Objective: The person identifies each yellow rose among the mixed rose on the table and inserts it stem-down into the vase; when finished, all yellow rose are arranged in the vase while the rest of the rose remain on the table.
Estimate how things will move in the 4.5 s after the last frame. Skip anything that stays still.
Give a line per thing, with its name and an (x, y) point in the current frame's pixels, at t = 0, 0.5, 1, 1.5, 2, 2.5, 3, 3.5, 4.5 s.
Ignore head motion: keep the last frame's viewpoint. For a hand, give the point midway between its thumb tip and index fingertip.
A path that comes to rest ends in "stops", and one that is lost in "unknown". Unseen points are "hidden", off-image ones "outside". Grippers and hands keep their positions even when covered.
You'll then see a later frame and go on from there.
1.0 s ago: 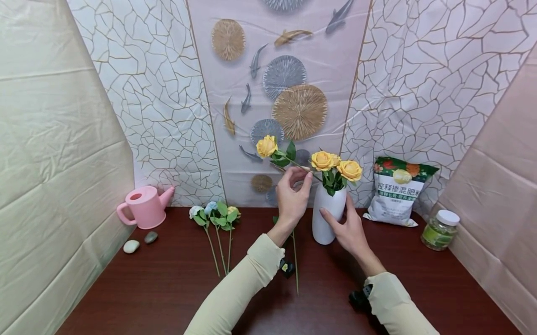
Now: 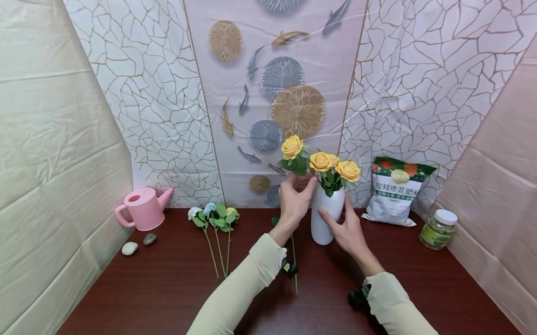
yellow rose with dark leaves: (293, 149) (297, 154) (309, 156) (309, 151) stops
left hand: (319, 174) (319, 172) (322, 173) (320, 170) (319, 175) (298, 174) (248, 197) (235, 222) (238, 231)

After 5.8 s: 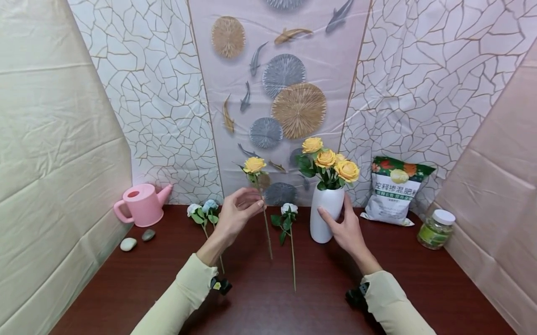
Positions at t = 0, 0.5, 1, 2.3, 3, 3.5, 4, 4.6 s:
yellow rose with light leaves: (254, 167) (249, 134) (262, 120) (321, 154) (326, 165) (326, 172) (328, 173) (330, 174)
left hand: (267, 197) (278, 161) (296, 147) (331, 174) (333, 176) (330, 183) (327, 189) (333, 190)

